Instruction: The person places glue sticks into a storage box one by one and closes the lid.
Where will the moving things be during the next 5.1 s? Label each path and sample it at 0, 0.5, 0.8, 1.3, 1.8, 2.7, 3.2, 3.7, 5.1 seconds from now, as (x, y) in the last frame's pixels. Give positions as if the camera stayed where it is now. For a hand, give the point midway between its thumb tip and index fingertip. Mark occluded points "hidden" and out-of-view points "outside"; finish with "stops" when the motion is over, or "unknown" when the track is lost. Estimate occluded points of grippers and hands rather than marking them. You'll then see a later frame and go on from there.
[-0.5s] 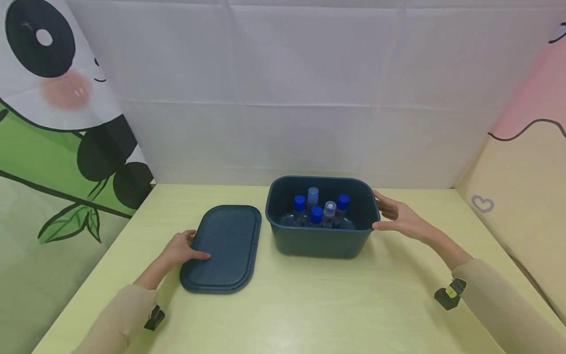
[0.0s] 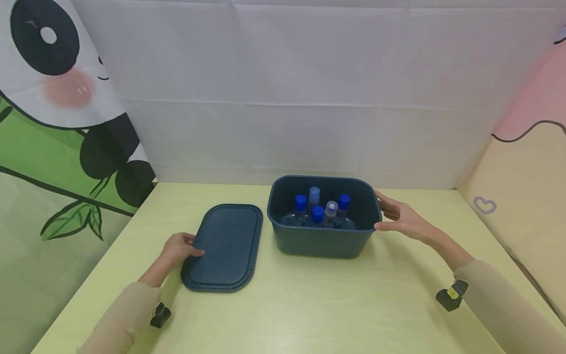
dark teal plastic box lid: (224, 246) (224, 247) (224, 244) (214, 237) (211, 229) (265, 163) (309, 185) (308, 206) (315, 189)
left hand: (190, 245) (183, 245) (186, 239) (178, 219) (180, 207) (232, 165) (273, 204) (284, 228) (254, 187)
right hand: (365, 207) (366, 206) (366, 206) (365, 206) (367, 199) (367, 199) (367, 187) (344, 197) (356, 177)

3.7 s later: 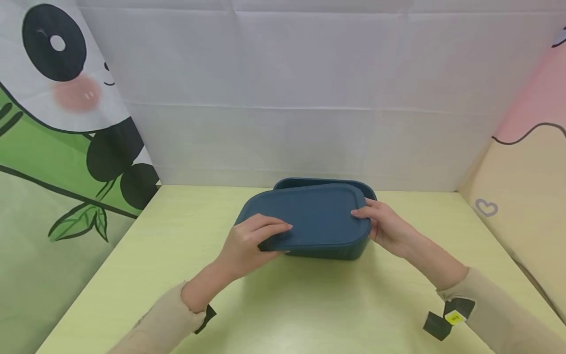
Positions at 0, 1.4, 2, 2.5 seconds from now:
dark teal plastic box lid: (305, 216) (313, 199) (324, 199) (325, 203)
left hand: (281, 239) (253, 196) (273, 194) (275, 197)
right hand: (341, 208) (354, 189) stops

